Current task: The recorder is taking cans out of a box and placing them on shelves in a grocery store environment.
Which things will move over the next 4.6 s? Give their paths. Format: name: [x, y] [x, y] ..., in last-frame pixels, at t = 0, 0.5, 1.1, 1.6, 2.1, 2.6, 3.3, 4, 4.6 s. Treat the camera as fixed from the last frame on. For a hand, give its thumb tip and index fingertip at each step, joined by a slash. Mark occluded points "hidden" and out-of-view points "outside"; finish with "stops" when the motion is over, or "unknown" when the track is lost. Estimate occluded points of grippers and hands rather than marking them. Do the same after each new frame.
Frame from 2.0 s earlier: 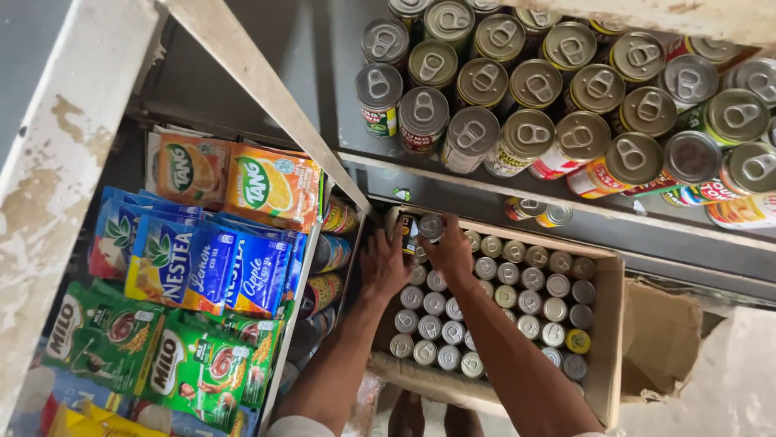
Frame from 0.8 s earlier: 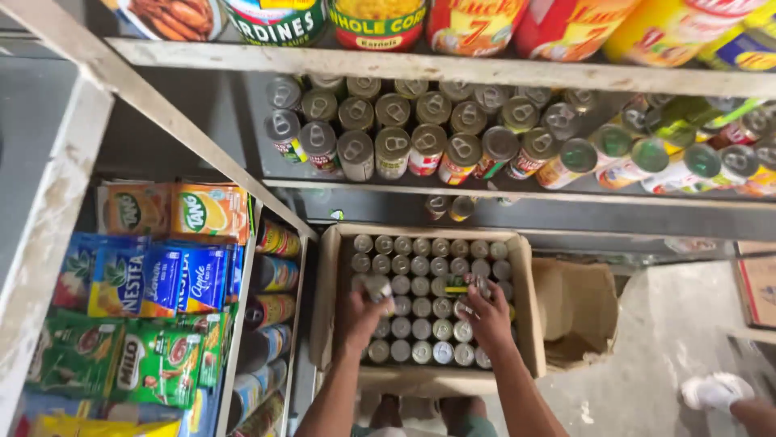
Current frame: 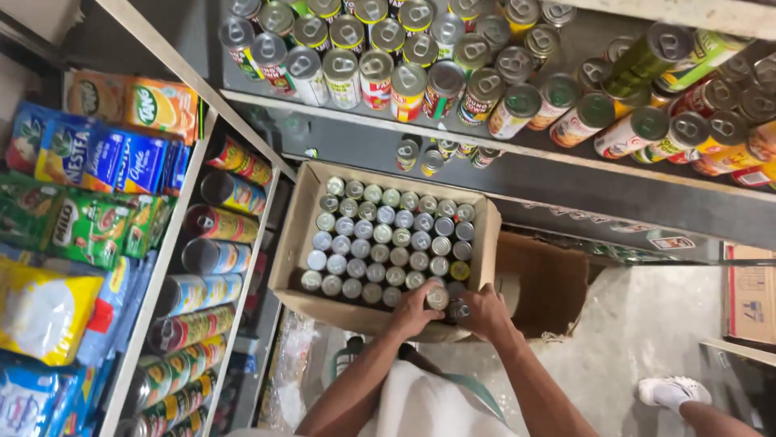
dark sardine can with yellow trim: [436, 297] [442, 314] [442, 315] [436, 305] [428, 291] [356, 299] [288, 262] [292, 264] [306, 271]
green Young's Town sardine can: [458, 310] [466, 317] [471, 320] [470, 317] [468, 285] [419, 290] [335, 266] hidden hidden
left hand: [443, 314]/[439, 282] [447, 332]/[449, 301] [446, 337]/[445, 297] [445, 324]/[437, 294] [439, 305]/[421, 282] [358, 289]/[357, 278] [296, 271]/[284, 246] [292, 266]/[293, 249] [288, 258]/[293, 257]
right hand: [458, 322]/[456, 294] [470, 337]/[463, 304] [473, 342]/[470, 306] [471, 338]/[469, 308] [463, 296]/[468, 276] [426, 268]/[412, 266] [326, 252]/[325, 243] [311, 294]/[309, 273] [318, 294]/[314, 276]

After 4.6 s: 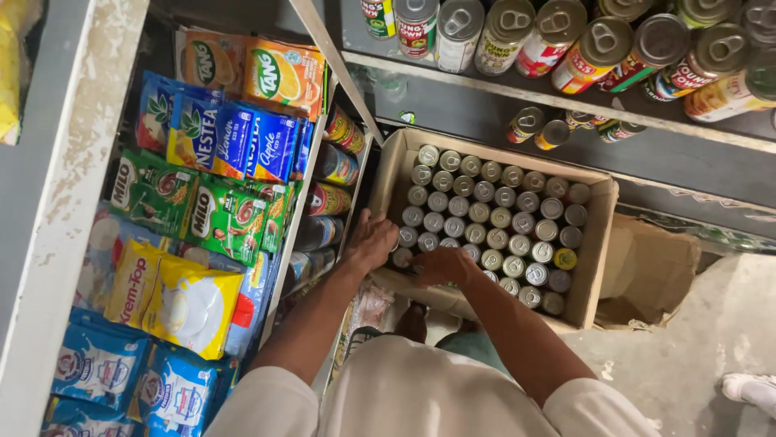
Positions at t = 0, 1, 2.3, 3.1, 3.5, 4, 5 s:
dark sardine can with yellow trim: [400, 255] [524, 236] [552, 208] [563, 203] [565, 199] [568, 199] [561, 203]
green Young's Town sardine can: hidden [577, 245] [596, 214] stops
left hand: [383, 240]/[387, 238] [530, 239]/[520, 225] [567, 211]/[552, 198] [576, 213]/[551, 201] [578, 207]/[557, 200] [581, 210]/[567, 204] [561, 222]/[547, 187]
right hand: [420, 286]/[411, 263] [565, 249]/[590, 240] [591, 230]/[606, 204] [591, 231]/[610, 197] [592, 231]/[615, 196] [593, 229]/[615, 194] [588, 225]/[611, 209]

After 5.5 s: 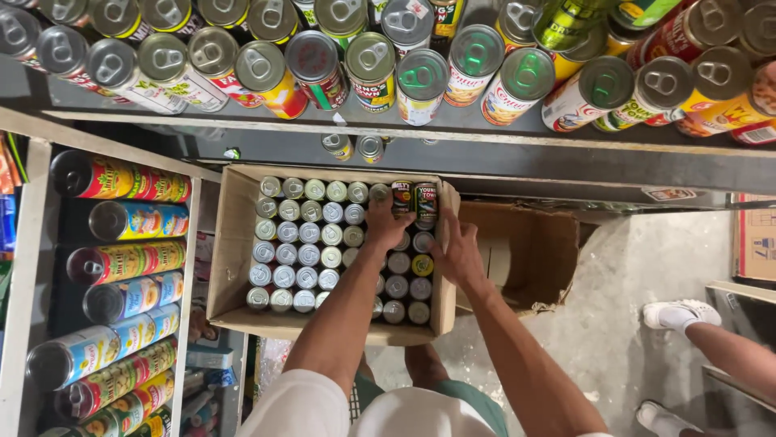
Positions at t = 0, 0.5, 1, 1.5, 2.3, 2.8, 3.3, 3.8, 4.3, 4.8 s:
left hand: [414, 215]/[387, 188] [444, 255]/[440, 240] [350, 278]/[335, 264] [402, 388]/[417, 351] [390, 298]/[377, 278] [329, 252]/[311, 229] [331, 176]/[309, 134] [377, 164]/[371, 121] [385, 152]/[375, 106] [374, 135]/[380, 110]
right hand: [430, 245]/[449, 205] [442, 248]/[442, 240] [388, 310]/[340, 300] [412, 349]/[349, 341] [428, 316]/[406, 311] [381, 240]/[385, 217] [369, 180]/[383, 147] [409, 153]/[424, 118] [411, 146]/[426, 107] [409, 141]/[421, 105]

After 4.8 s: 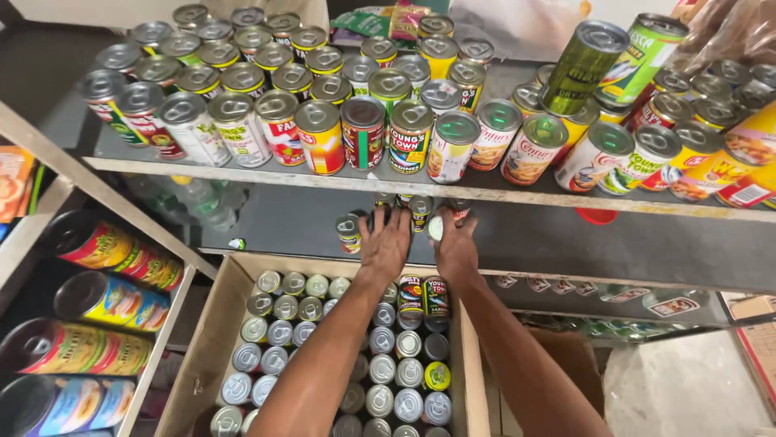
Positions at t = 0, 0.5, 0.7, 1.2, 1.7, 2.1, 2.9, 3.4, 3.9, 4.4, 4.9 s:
dark sardine can with yellow trim: hidden [426, 250] [417, 274] [281, 389] [285, 379] [337, 377] [371, 381] [389, 371] [404, 336] stops
green Young's Town sardine can: [438, 227] [461, 263] [468, 283] [412, 348] [408, 368] [430, 400] [448, 372] [439, 348] [432, 330] [432, 333] [430, 341]
left hand: [399, 234]/[405, 213] [422, 286]/[424, 229] [430, 300]/[411, 244] [289, 420]/[249, 369] [284, 413]/[238, 345] [337, 408]/[321, 345] [365, 360]/[382, 366] [408, 372]/[391, 360] [417, 343]/[396, 325] [420, 337]/[389, 309] [417, 316]/[401, 326]
right hand: [431, 243]/[442, 209] [454, 284]/[469, 243] [457, 311]/[478, 257] [402, 385]/[416, 325] [402, 397]/[417, 353] [420, 418]/[454, 380] [454, 365]/[438, 355] [426, 368]/[456, 320] [417, 350]/[437, 328] [426, 365]/[432, 346] [440, 364]/[440, 319]

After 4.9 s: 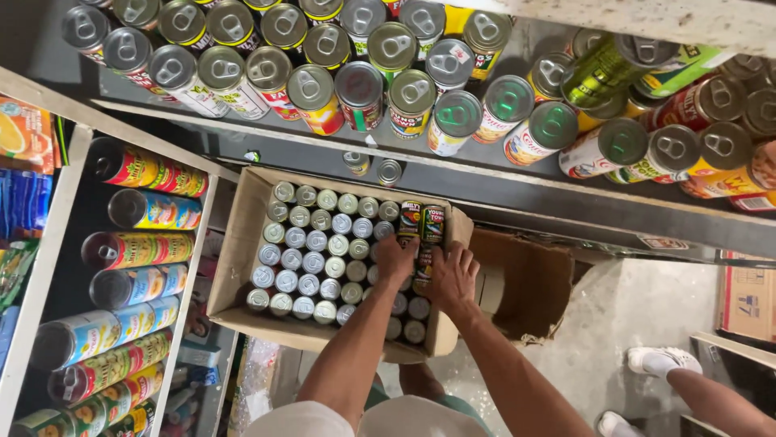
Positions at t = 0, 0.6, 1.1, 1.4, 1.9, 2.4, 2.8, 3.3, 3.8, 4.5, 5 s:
left hand: [419, 240]/[405, 243] [421, 238]/[407, 240] [409, 232]/[405, 219] [412, 281]/[402, 219] [408, 273]/[401, 223] [409, 250]/[389, 216] [435, 330]/[440, 285] [399, 342]/[404, 303] [336, 303]/[337, 276] [400, 330]/[394, 327] [399, 294]/[393, 289]
right hand: [429, 285]/[436, 251] [430, 281]/[437, 247] [430, 285]/[444, 244] [430, 283]/[445, 241] [428, 286]/[447, 245] [445, 281]/[471, 255] [450, 266]/[412, 257] [404, 277]/[379, 260] [381, 313]/[357, 312] [476, 325]/[462, 323] [449, 288]/[439, 282]

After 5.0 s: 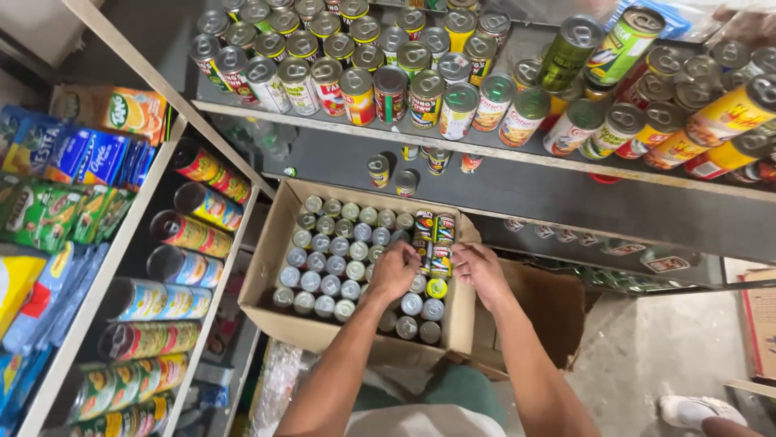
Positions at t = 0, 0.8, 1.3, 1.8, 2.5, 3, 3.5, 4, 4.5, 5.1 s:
dark sardine can with yellow trim: hidden hidden [427, 142] [418, 171] [366, 248] [384, 277] [412, 302] [412, 283] [418, 283] [419, 277]
dark sardine can with white lettering: hidden [434, 172] [440, 161] [433, 189] [387, 222] [404, 252] [440, 279] [436, 287] stops
left hand: [417, 258]/[412, 257] [425, 178]/[428, 153] [422, 165]/[437, 136] [420, 183]/[424, 158] [373, 265]/[375, 226] [395, 292]/[390, 267] [421, 320]/[410, 296] [421, 290]/[408, 281] [426, 285]/[412, 279] [415, 277]/[405, 267]
right hand: [460, 250]/[452, 250] [431, 190]/[444, 169] [431, 177]/[449, 150] [426, 195]/[438, 177] [385, 225]/[386, 216] [385, 262]/[399, 248] [430, 290]/[456, 287] [430, 297]/[450, 290] [434, 299]/[454, 296] [439, 301]/[458, 299]

